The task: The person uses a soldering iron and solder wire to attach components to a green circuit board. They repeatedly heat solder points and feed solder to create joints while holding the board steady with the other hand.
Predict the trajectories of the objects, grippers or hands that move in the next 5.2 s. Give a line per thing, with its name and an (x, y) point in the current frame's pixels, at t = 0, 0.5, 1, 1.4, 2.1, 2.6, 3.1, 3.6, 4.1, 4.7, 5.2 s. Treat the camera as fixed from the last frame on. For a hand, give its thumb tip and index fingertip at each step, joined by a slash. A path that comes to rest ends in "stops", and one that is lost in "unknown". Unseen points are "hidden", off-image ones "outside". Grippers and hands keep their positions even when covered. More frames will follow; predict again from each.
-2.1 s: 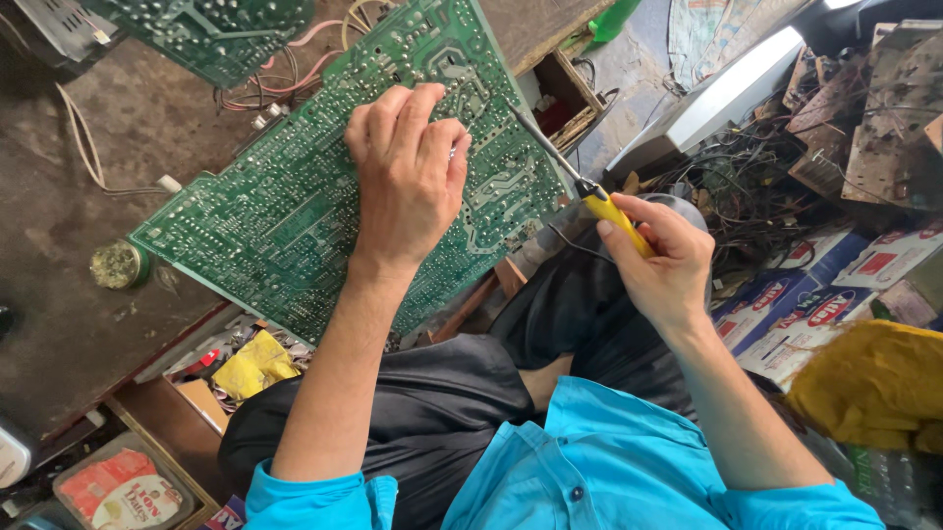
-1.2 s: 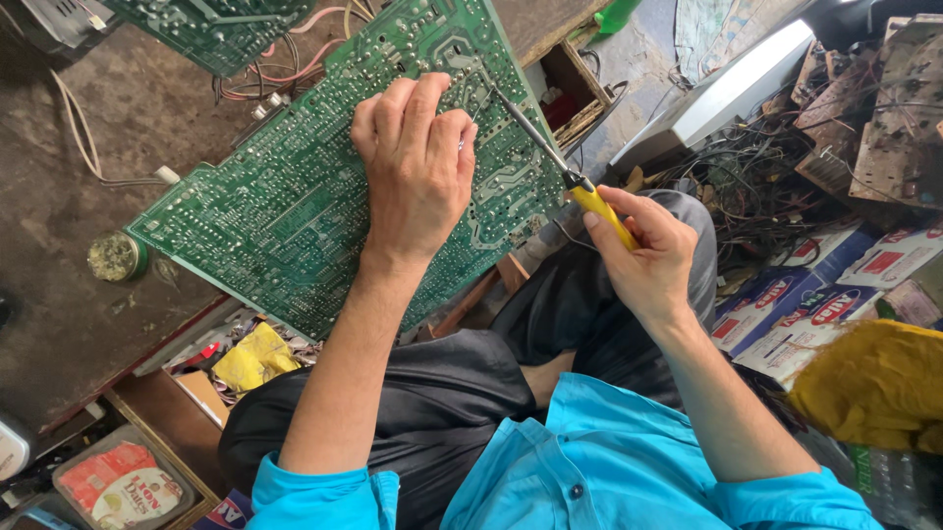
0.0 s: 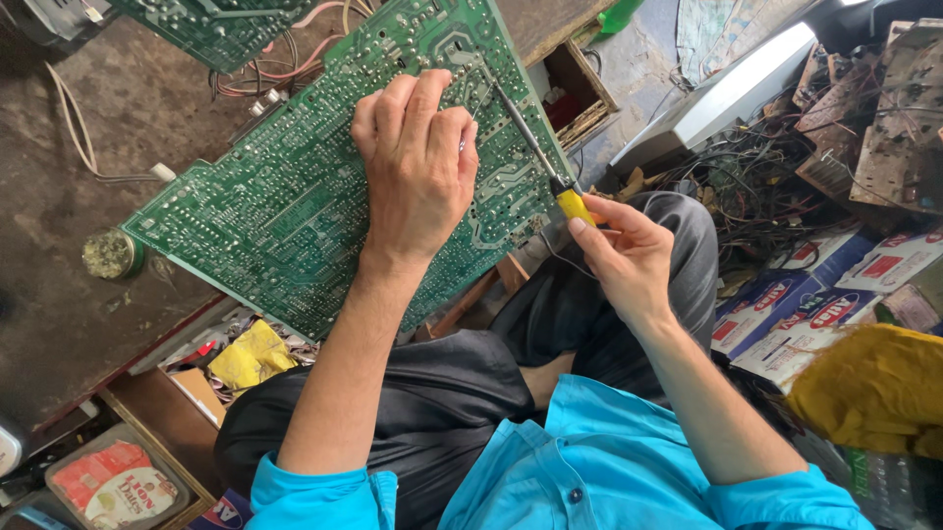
yellow-handled soldering iron: (558, 185) (554, 187) (557, 187) (610, 167) (585, 167) (585, 173) (578, 175) (606, 139) (621, 98) (656, 84) (660, 117)
coil of solder wire: (463, 144) (463, 142) (462, 140) (460, 143) (462, 144) (461, 145) (461, 146) (459, 144) (459, 144) (464, 143) (473, 269)
left hand: (474, 126)/(463, 115) (474, 123)/(464, 113) (474, 121)/(464, 112) (471, 125)/(460, 115) (473, 125)/(460, 116) (473, 126)/(463, 117) (473, 126)/(463, 117) (470, 126)/(460, 116) (470, 126)/(459, 116) (475, 122)/(465, 115) (497, 248)/(486, 243)
right hand: (578, 225)/(580, 199) (572, 228)/(572, 202) (576, 229)/(581, 200) (628, 205)/(640, 178) (608, 208)/(614, 181) (608, 211)/(620, 181) (602, 212)/(605, 183) (638, 165)/(636, 135) (664, 111)/(654, 91) (700, 106)/(701, 74) (653, 170)/(652, 144)

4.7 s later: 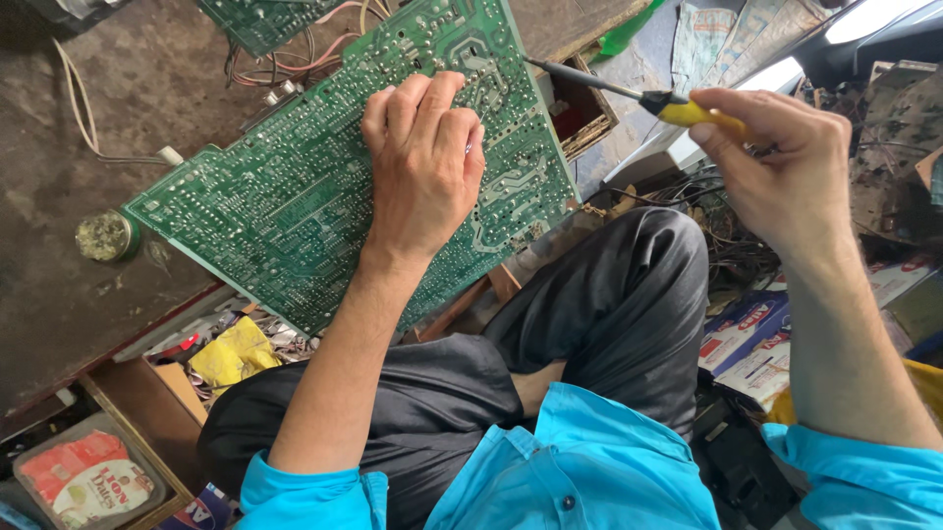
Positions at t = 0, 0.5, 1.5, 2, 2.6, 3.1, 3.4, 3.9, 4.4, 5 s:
yellow-handled soldering iron: (657, 103) (658, 135) (592, 203) (597, 199) (587, 201) (603, 192) (604, 185) (625, 155) (669, 133) (634, 163)
coil of solder wire: (469, 147) (469, 272) (537, 298) (516, 311) (509, 306) (510, 312) (504, 306) (506, 274) (366, 142) (339, 141)
left hand: (480, 127)/(471, 119) (495, 253)/(484, 247) (528, 286)/(536, 290) (548, 299)/(540, 293) (541, 289)/(534, 281) (543, 295)/(535, 292) (529, 291)/(524, 288) (524, 266)/(515, 263) (399, 116)/(384, 121) (355, 117)/(335, 115)
right hand: (698, 127)/(700, 97) (649, 185)/(649, 161) (558, 276)/(574, 227) (559, 271)/(576, 224) (550, 273)/(568, 222) (558, 265)/(581, 216) (558, 257)/(583, 208) (574, 231)/(600, 183) (624, 199)/(649, 163) (585, 192)/(602, 195)

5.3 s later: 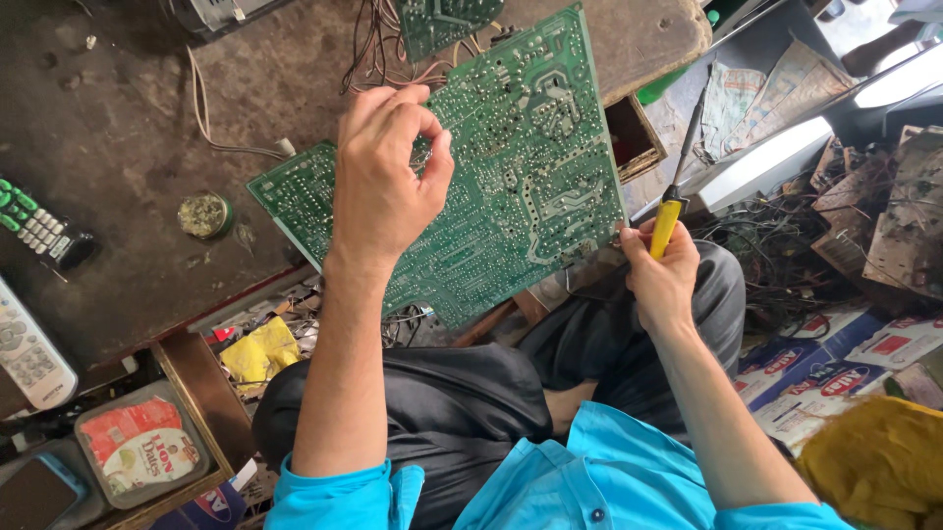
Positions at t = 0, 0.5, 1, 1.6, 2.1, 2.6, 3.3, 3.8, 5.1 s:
yellow-handled soldering iron: (672, 196) (692, 193) (604, 207) (577, 199) (573, 197) (574, 194) (574, 194) (592, 189) (641, 190)
coil of solder wire: (429, 153) (442, 157) (455, 159) (466, 161) (466, 158) (467, 156) (466, 158) (417, 157) (470, 150)
left hand: (445, 136)/(429, 130) (453, 140)/(441, 136) (463, 146)/(450, 142) (471, 141)/(458, 138) (471, 142)/(460, 141) (470, 142)/(459, 139) (470, 143)/(459, 140) (433, 129)/(416, 128) (480, 131)/(466, 130)
right hand: (622, 218)/(641, 221) (642, 215)/(658, 213) (616, 241)/(630, 212) (592, 232)/(604, 204) (589, 232)/(602, 202) (590, 229)/(601, 199) (590, 229)/(601, 197) (606, 228)/(617, 200) (656, 229)/(666, 199)

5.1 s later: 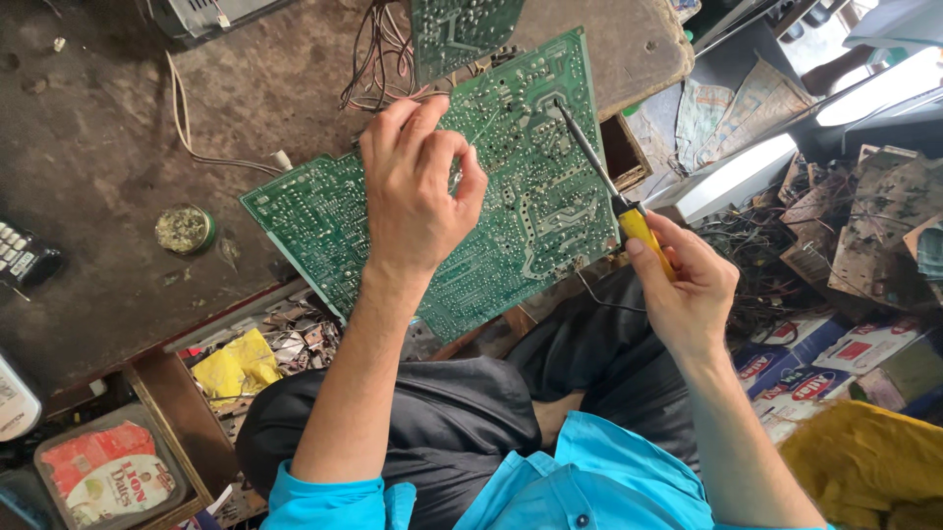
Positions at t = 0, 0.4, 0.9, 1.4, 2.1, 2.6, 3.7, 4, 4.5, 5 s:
yellow-handled soldering iron: (622, 205) (639, 210) (625, 201) (596, 203) (641, 189) (614, 196) (598, 182) stops
coil of solder wire: (458, 165) (408, 137) (412, 149) (456, 161) (468, 167) (475, 162) (481, 152) stops
left hand: (469, 146)/(455, 145) (430, 127)/(414, 123) (434, 130)/(421, 129) (467, 136)/(454, 136) (476, 141)/(467, 140) (484, 131)/(473, 131) (490, 130)/(479, 132) stops
right hand: (636, 242)/(646, 213) (651, 247)/(665, 218) (643, 239)/(656, 208) (620, 240)/(630, 208) (656, 228)/(669, 197) (634, 230)/(645, 202) (615, 215)/(622, 185) stops

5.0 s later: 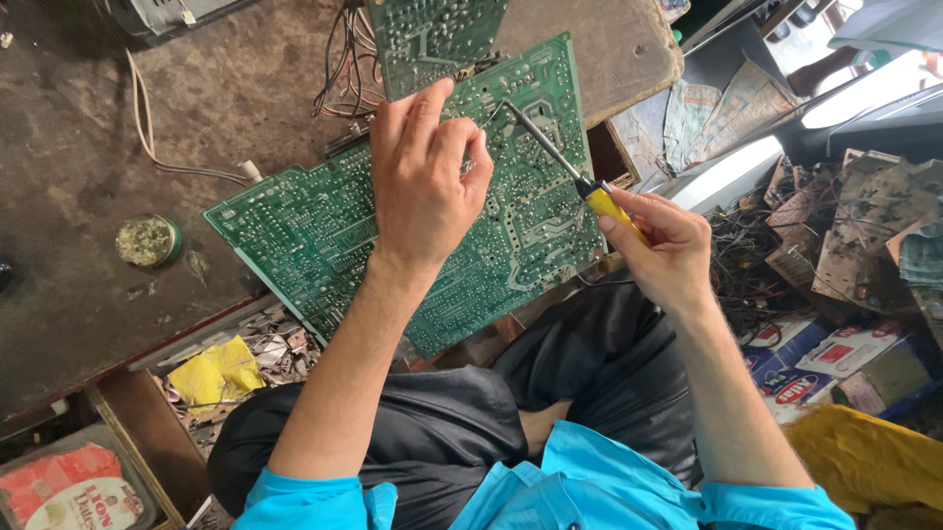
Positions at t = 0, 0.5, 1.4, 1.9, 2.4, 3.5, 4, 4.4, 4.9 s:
yellow-handled soldering iron: (586, 187) (585, 187) (587, 188) (586, 186) (661, 177) (586, 196) (651, 168) (674, 141) (626, 147)
coil of solder wire: (467, 158) (460, 161) (462, 160) (463, 161) (437, 150) (435, 151) (441, 154) (460, 156) (461, 164)
left hand: (477, 132)/(465, 131) (472, 140)/(459, 140) (473, 141)/(461, 144) (472, 142)/(460, 145) (465, 129)/(447, 129) (456, 128)/(438, 124) (457, 130)/(442, 127) (470, 130)/(460, 127) (468, 137)/(458, 132)
right hand: (605, 222)/(609, 191) (605, 220)/(611, 192) (605, 220)/(612, 192) (604, 220)/(609, 192) (670, 223)/(687, 190) (604, 232)/(613, 199) (658, 215)/(674, 182) (700, 166)/(713, 140) (650, 169)/(661, 143)

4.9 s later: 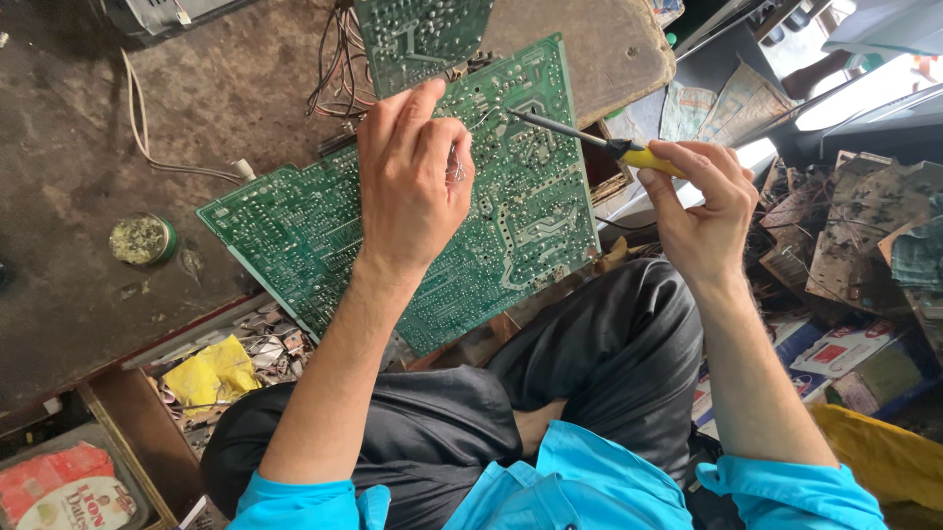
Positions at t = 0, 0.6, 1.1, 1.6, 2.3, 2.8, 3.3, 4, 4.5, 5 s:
yellow-handled soldering iron: (619, 149) (609, 151) (605, 154) (603, 157) (598, 174) (609, 222) (239, 276) (458, 273) (723, 318) (601, 228)
coil of solder wire: (455, 165) (457, 168) (454, 166) (455, 166) (448, 167) (400, 186) outside outside (252, 228) (387, 182)
left hand: (462, 138)/(453, 133) (464, 141)/(455, 136) (465, 139)/(455, 135) (464, 140)/(455, 138) (460, 138)/(450, 135) (422, 157)/(407, 160) outside outside (311, 183)/(291, 184) (418, 156)/(400, 159)
right hand: (642, 171)/(653, 145) (630, 172)/(644, 151) (628, 176)/(637, 151) (627, 177)/(636, 150) (625, 201)/(632, 171) (628, 269)/(639, 236) (293, 310)/(286, 272) (508, 319)/(503, 271) (731, 413)/(734, 347) (621, 282)/(634, 248)

